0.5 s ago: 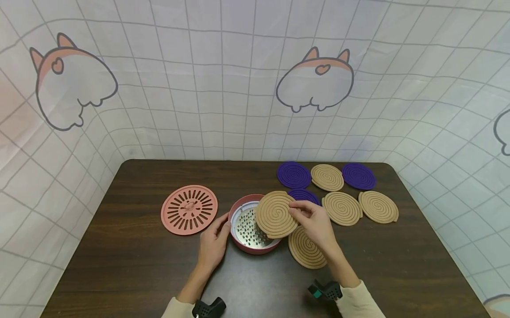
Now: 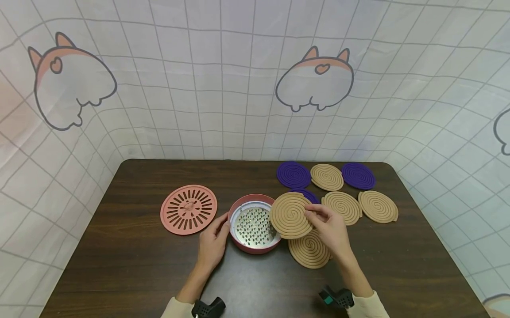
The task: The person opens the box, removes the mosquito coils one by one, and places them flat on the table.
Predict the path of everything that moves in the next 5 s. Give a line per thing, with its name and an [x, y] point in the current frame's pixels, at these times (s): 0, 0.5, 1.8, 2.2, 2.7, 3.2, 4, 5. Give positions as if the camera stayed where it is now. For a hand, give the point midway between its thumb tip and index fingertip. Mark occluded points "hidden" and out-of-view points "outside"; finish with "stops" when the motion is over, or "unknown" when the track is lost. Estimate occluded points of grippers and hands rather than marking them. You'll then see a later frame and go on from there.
tan spiral mosquito coil: [292, 216] [308, 219] [347, 235] [354, 238] [354, 243] [356, 246] [352, 249] [352, 249]
right hand: [303, 208] [319, 212] [358, 227] [364, 232] [364, 238] [366, 243] [370, 247] [362, 231]

